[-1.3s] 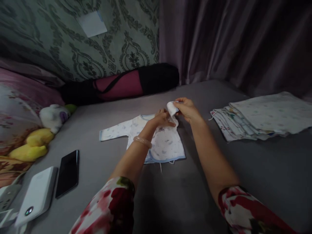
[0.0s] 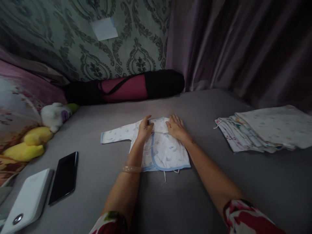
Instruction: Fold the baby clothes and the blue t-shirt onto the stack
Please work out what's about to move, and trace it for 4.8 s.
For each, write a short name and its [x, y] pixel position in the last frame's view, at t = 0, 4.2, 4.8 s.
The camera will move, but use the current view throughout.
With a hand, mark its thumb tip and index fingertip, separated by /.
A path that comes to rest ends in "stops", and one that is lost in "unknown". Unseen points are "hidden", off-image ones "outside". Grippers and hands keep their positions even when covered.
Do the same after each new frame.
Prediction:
white baby shirt with blue trim: [161, 144] [153, 148] [156, 146]
left hand: [153, 124]/[152, 116] [125, 109]/[128, 111] [126, 124]/[130, 120]

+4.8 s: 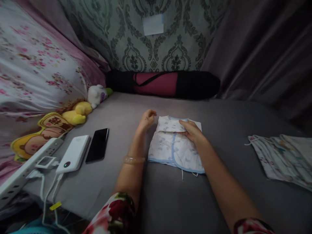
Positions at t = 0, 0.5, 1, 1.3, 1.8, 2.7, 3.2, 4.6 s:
left hand: [153, 115]/[157, 113] [159, 127]/[163, 118] [157, 122]/[160, 114] [167, 123]/[170, 117] [172, 127]/[167, 120] [176, 128]/[170, 120] [176, 128]/[174, 121] [154, 152]/[148, 155]
right hand: [179, 121]/[178, 121] [187, 124]/[185, 118] [190, 123]/[189, 121] [175, 125]/[176, 119] [174, 129]/[174, 122] [183, 126]/[186, 120] [179, 128]/[178, 122] [207, 161]/[207, 156]

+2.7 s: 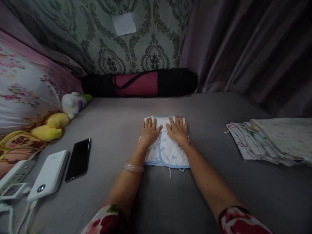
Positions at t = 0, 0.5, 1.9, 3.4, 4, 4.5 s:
white baby shirt with blue trim: [166, 142] [166, 141] [164, 142] [165, 127] stops
left hand: [161, 127]/[155, 120] [161, 127]/[159, 120] [141, 155]/[135, 159] [145, 121]/[146, 122] [144, 120]/[144, 121] [144, 119]/[142, 121]
right hand: [168, 125]/[171, 118] [164, 127]/[162, 121] [192, 155]/[192, 150] [184, 122]/[183, 120] [185, 120]/[185, 120] [185, 119]/[186, 120]

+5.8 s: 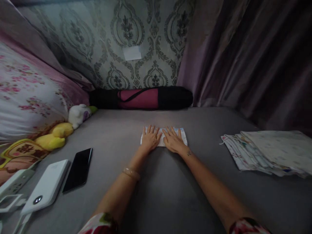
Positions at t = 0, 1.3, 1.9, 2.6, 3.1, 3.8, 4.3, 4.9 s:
left hand: [161, 134]/[159, 129] [149, 132]/[149, 128] [146, 132]/[148, 128] [141, 131]/[144, 128] [138, 130]/[139, 127] [140, 128]/[141, 125] [159, 133]/[161, 129] [158, 135]/[154, 129]
right hand: [165, 138]/[163, 130] [173, 133]/[176, 127] [166, 132]/[167, 125] [153, 137]/[153, 129] [144, 134]/[147, 127] [152, 132]/[155, 125] [164, 134]/[166, 127] [170, 137]/[174, 130]

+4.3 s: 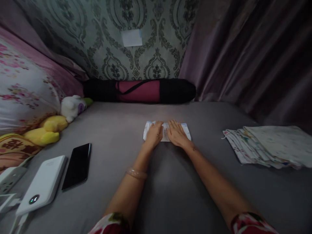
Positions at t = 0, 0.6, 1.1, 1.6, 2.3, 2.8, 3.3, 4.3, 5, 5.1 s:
left hand: [162, 129]/[164, 124] [161, 131]/[156, 124] [149, 126]/[151, 123] [149, 125]/[151, 123] [150, 132]/[152, 131] [150, 140]/[153, 136] [165, 134]/[164, 127] stops
right hand: [167, 130]/[168, 122] [173, 132]/[177, 125] [184, 127]/[180, 125] [186, 125]/[183, 124] [192, 134]/[187, 134] [191, 137]/[186, 137] [169, 134]/[167, 126] [169, 132]/[167, 125] [169, 133]/[168, 126] [170, 133]/[171, 125]

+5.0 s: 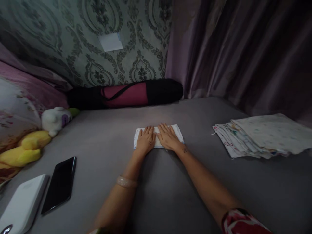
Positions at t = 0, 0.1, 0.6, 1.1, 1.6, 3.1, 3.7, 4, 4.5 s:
left hand: [155, 133]/[153, 127] [156, 134]/[153, 127] [155, 134]/[150, 127] [147, 134]/[142, 127] [138, 127]/[138, 124] [136, 127]/[136, 122] [155, 136]/[154, 129] [152, 134]/[147, 127] [149, 134]/[146, 128]
right hand: [158, 134]/[158, 126] [159, 134]/[160, 125] [163, 133]/[165, 125] [168, 131]/[171, 125] [162, 130]/[163, 123] [136, 136]/[137, 126] [156, 135]/[156, 127] [163, 132]/[165, 124] [171, 126]/[169, 124]

